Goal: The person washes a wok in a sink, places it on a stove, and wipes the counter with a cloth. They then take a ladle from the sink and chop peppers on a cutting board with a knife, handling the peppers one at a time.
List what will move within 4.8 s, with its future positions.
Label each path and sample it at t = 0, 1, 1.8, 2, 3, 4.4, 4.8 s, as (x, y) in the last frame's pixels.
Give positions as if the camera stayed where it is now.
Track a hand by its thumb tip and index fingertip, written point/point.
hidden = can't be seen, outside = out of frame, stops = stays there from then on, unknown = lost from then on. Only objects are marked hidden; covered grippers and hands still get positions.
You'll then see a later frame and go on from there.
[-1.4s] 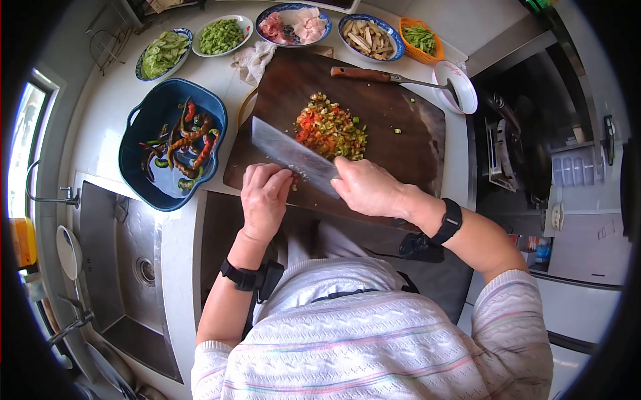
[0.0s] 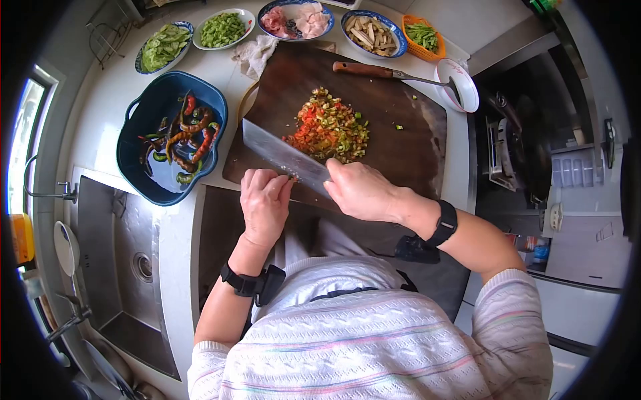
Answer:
steel cleaver: (287, 160) (294, 152) (348, 131) (347, 131) (336, 139) (353, 134) (352, 137)
red chili pepper: hidden hidden hidden (172, 117) (311, 161) (305, 159) (305, 159)
left hand: (288, 182)/(286, 179) (188, 171)/(187, 167) (193, 154)/(192, 148) (170, 138)/(173, 134) (302, 165)/(304, 157) (250, 165)/(254, 154) (177, 176)/(184, 167)
right hand: (329, 184)/(340, 179) (337, 184)/(342, 178) (378, 170)/(385, 164) (378, 170)/(385, 165) (380, 158)/(390, 153) (386, 165)/(398, 162) (384, 168)/(393, 165)

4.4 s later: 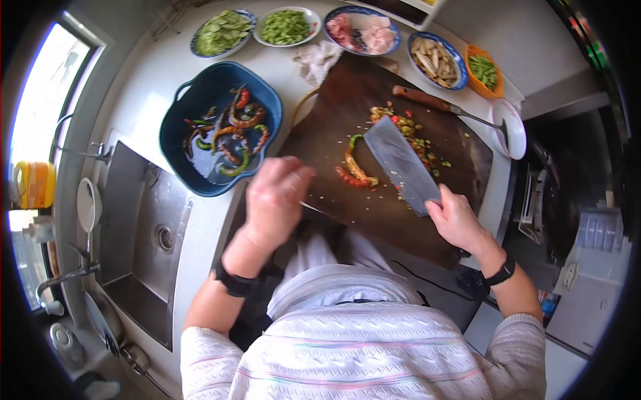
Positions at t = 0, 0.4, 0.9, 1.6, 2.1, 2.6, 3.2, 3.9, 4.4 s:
steel cleaver: (403, 165) (402, 168) (402, 168) (402, 167) (404, 165) (373, 175) (352, 175) (411, 172) hidden
curved green pepper: (238, 167) (236, 171) (225, 162) (206, 145) (342, 178) (340, 186) (340, 189) (342, 172) hidden
left hand: (298, 178)/(304, 169) (219, 168)/(228, 160) (225, 168)/(230, 165) (204, 141)/(215, 125) (329, 178)/(335, 170) (333, 193)/(337, 187) (330, 195)/(335, 189) (335, 197)/(349, 186) (351, 182)/(366, 173)
right hand: (428, 203)/(439, 202) (425, 206)/(435, 204) (426, 206)/(435, 203) (425, 205)/(437, 206) (428, 203)/(439, 203) (409, 205)/(420, 202) (388, 204)/(392, 196) (431, 212)/(442, 214) unknown

